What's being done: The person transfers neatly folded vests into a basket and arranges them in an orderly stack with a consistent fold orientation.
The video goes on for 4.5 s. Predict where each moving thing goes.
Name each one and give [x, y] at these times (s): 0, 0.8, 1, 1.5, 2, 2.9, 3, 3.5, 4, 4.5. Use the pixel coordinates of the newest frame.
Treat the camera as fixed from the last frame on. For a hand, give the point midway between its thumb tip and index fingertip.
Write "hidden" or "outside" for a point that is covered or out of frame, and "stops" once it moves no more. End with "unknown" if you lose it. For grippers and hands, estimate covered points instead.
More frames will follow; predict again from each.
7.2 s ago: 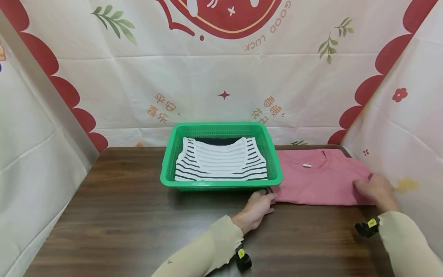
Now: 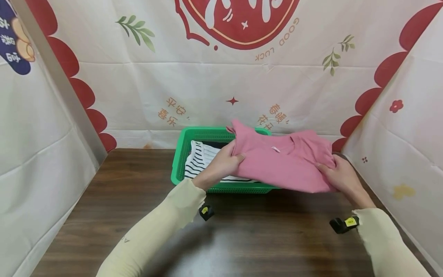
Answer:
pink folded shirt: [282, 160] [264, 155] [259, 153] [250, 151] [240, 151] [234, 155] [234, 155] [232, 158] [231, 160] [230, 162]
left hand: [253, 147] [232, 143] [227, 142] [218, 141] [208, 141] [202, 145] [202, 146] [203, 148] [204, 149] [203, 156]
right hand: [328, 164] [310, 154] [305, 151] [296, 148] [285, 146] [277, 149] [277, 149] [275, 151] [275, 148] [272, 155]

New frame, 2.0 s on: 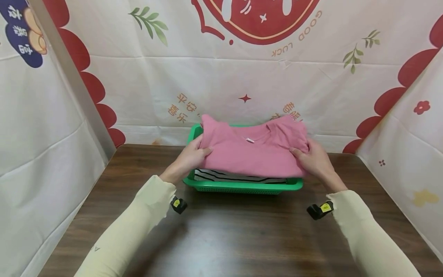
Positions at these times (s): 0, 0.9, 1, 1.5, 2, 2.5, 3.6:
pink folded shirt: [253, 151] [246, 154] [246, 155] [244, 158] [243, 160] [242, 162] [240, 163]
left hand: [220, 140] [214, 144] [214, 144] [215, 147] [216, 148] [215, 155] [211, 165]
right hand: [301, 147] [292, 149] [292, 150] [289, 152] [289, 148] [286, 156] [283, 165]

